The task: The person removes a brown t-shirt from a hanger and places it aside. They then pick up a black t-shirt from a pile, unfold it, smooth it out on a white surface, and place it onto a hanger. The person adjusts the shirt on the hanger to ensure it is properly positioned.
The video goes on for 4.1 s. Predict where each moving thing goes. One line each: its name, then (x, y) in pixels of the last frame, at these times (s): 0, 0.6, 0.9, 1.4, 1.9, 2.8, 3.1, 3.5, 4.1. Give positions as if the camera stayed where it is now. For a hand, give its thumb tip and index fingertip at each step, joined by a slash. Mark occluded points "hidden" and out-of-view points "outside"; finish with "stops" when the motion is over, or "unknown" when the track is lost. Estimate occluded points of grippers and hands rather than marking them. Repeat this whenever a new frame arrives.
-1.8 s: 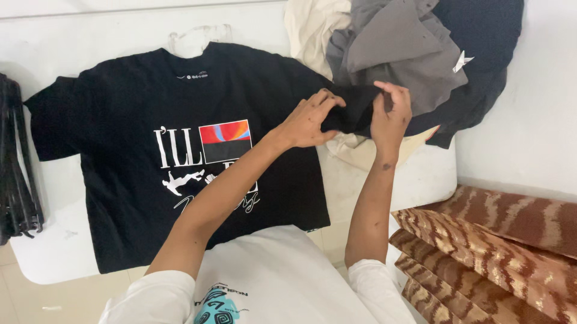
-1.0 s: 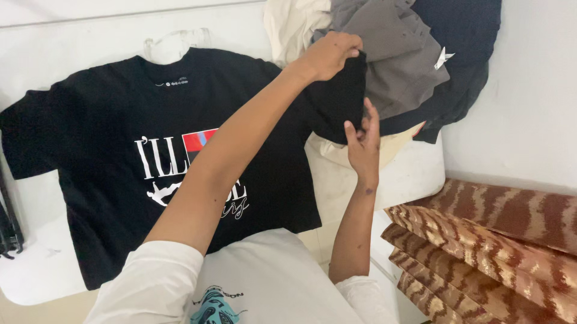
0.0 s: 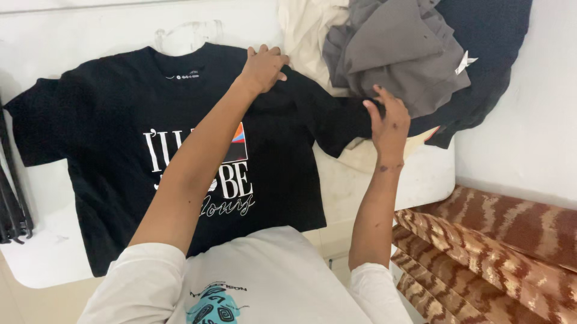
black printed t-shirt: (198, 153) (193, 157) (193, 158) (194, 154) (197, 150) (201, 153) (193, 153) (194, 157) (191, 164)
left hand: (283, 76)/(284, 64) (284, 42)/(280, 42) (286, 49)/(281, 44) (381, 84)/(391, 61) (379, 35)/(383, 28) (289, 64)/(288, 49) (282, 46)/(278, 35) (314, 144)/(307, 132) (292, 184)/(290, 156)
right hand: (365, 101)/(376, 87) (372, 104)/(385, 83) (409, 68)/(415, 68) (417, 56)/(428, 46) (384, 99)/(400, 85) (372, 68)/(396, 42) (397, 51)/(419, 33) (381, 108)/(412, 97) (372, 113)/(387, 98)

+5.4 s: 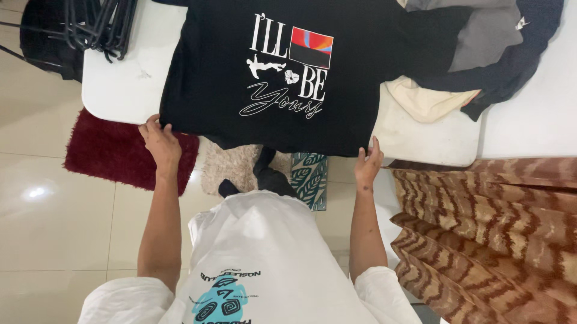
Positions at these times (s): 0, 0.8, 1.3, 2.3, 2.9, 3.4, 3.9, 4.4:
black printed t-shirt: (288, 52) (286, 53) (282, 50) (287, 47) (269, 18) (279, 35) (276, 30) (282, 36)
left hand: (167, 128)/(159, 118) (217, 96)/(208, 78) (185, 34)/(171, 25) outside outside outside outside outside
right hand: (362, 149)/(376, 135) (353, 112)/(366, 95) (325, 93)/(331, 71) (274, 50)/(284, 30) (275, 72)/(282, 54) (276, 77)/(283, 62) (276, 78)/(282, 63) (281, 77)/(286, 59)

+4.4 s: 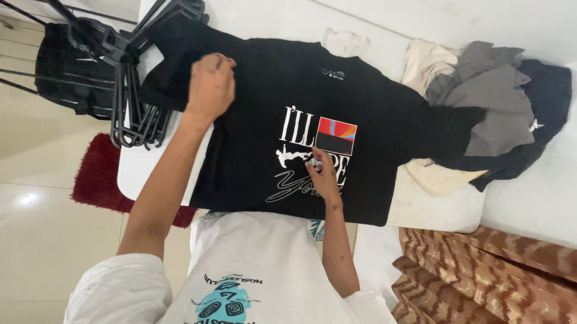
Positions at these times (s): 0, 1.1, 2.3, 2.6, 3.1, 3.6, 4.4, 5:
black printed t-shirt: (316, 140) (310, 141) (309, 137) (316, 137) (314, 141) (317, 137) (304, 132) (314, 129)
left hand: (226, 75)/(227, 63) (345, 94)/(342, 67) (392, 119)/(397, 85) (408, 139)/(419, 119) (418, 145)/(447, 112) (416, 143)/(440, 109) (233, 159)/(214, 142) (202, 184)/(177, 177)
right hand: (307, 164)/(314, 148) (353, 187)/(372, 173) (429, 135)/(450, 124) (468, 123)/(498, 114) (490, 125)/(521, 111) (514, 119)/(534, 116) (359, 164)/(379, 152) (381, 217)/(394, 211)

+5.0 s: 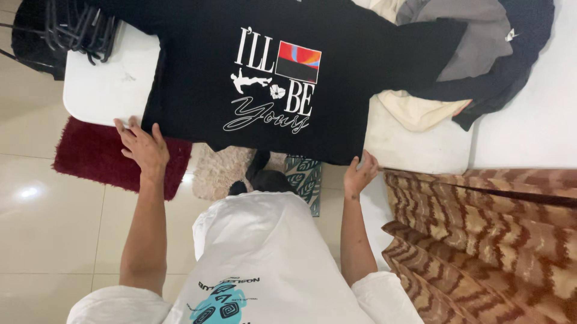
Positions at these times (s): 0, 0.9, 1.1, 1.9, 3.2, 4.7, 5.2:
black printed t-shirt: (277, 65) (271, 72) (268, 65) (268, 65) (268, 65) (265, 60) (274, 61)
left hand: (160, 123)/(133, 116) (233, 130)/(230, 110) (275, 143)/(278, 124) (338, 145)/(345, 114) (331, 25)/(333, 1) (172, 110)/(147, 101) (156, 122)/(141, 112)
right hand: (355, 154)/(368, 146) (331, 149)/(339, 135) (324, 140)/(328, 125) (317, 78)/(326, 55) (333, 32)/(346, 15) (321, 93)/(328, 76) (331, 130)/(341, 113)

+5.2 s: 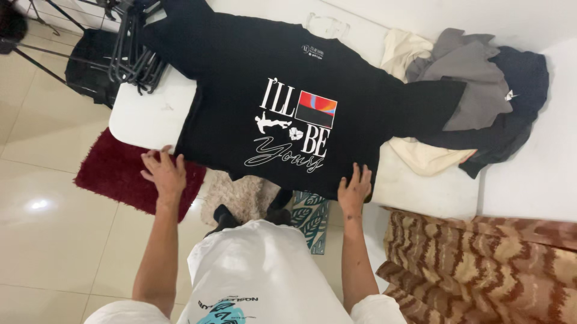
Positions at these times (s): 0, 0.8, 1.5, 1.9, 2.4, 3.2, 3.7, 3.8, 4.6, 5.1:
black plastic hanger: hidden hidden (126, 17) outside outside (280, 157) (269, 169) (268, 164) (334, 136) (359, 114)
left hand: (182, 157)/(170, 147) (159, 124)/(145, 113) (138, 55)/(97, 31) (126, 12)/outside (145, 10)/outside (230, 156)/(245, 131) (229, 162)/(242, 136) (231, 160)/(242, 133) (249, 140)/(245, 116) (282, 145)/(273, 121)
right hand: (344, 177)/(355, 163) (328, 175)/(332, 161) (284, 130)/(291, 121) (275, 118)/(281, 110) (271, 129)/(278, 118) (280, 174)/(314, 141) (278, 202)/(299, 164) (282, 204)/(304, 166) (332, 165)/(367, 147) (350, 141)/(386, 128)

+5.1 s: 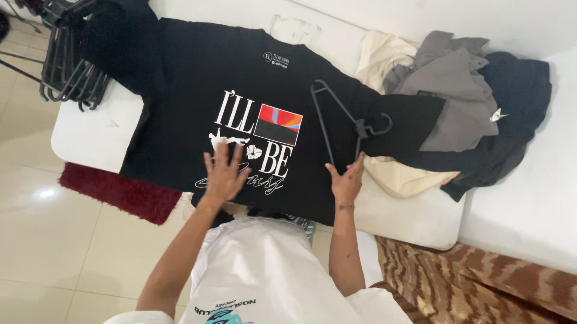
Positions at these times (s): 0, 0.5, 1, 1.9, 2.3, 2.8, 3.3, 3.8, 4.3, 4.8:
black printed t-shirt: (256, 126) (256, 126) (256, 126) (256, 126) (256, 126) (256, 126) (256, 126) (264, 103) (261, 109) (259, 102)
black plastic hanger: (343, 129) (317, 130) (367, 121) (372, 150) (386, 147) (270, 123) (269, 118) stops
left hand: (249, 169)/(238, 143) (197, 151)/(182, 130) (177, 125)/(163, 103) (203, 71)/(183, 44) (203, 72)/(185, 42) (218, 93)/(216, 71) (234, 63)/(229, 41) (224, 43)/(204, 18) (249, 45)/(244, 19) (235, 40)/(230, 22)
right hand: (325, 165)/(365, 152) (311, 171)/(348, 151) (336, 150)/(377, 148) (338, 174)/(378, 180) (351, 170)/(389, 174) (283, 150)/(310, 114) (319, 98)/(332, 81) (352, 84)/(377, 79) (307, 65)/(318, 49) (338, 72)/(345, 63)

